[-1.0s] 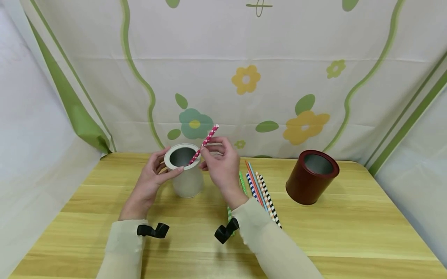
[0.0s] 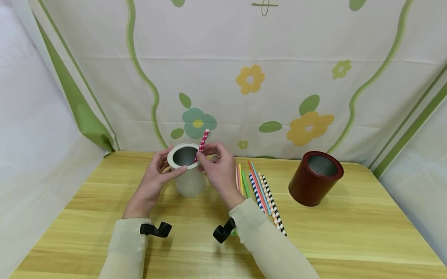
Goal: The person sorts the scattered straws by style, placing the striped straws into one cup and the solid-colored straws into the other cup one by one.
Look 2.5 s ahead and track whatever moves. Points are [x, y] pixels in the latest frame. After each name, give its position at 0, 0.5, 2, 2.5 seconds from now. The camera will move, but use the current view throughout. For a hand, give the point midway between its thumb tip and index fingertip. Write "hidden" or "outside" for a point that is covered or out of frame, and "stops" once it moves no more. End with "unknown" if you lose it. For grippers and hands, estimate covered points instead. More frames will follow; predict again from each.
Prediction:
red straw with white pattern: [201, 147] [201, 149] [192, 157] [192, 157]
right hand: [198, 152] [198, 153] [222, 162] [229, 172]

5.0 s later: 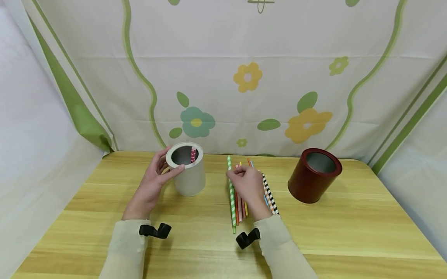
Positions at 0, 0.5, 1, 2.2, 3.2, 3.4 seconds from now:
green and white striped straw: [232, 191] [231, 176] [235, 172] [240, 168] [242, 157] [241, 156]
right hand: [229, 174] [236, 162] [242, 159] [249, 156] [254, 149] [253, 149]

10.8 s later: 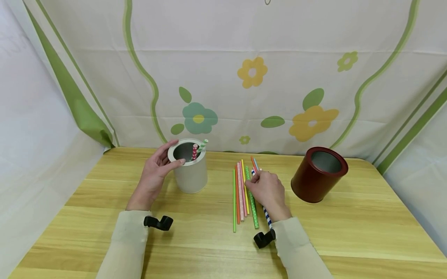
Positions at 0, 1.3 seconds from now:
green straw with white dots: [252, 198] [253, 178]
right hand: [250, 185] [255, 163]

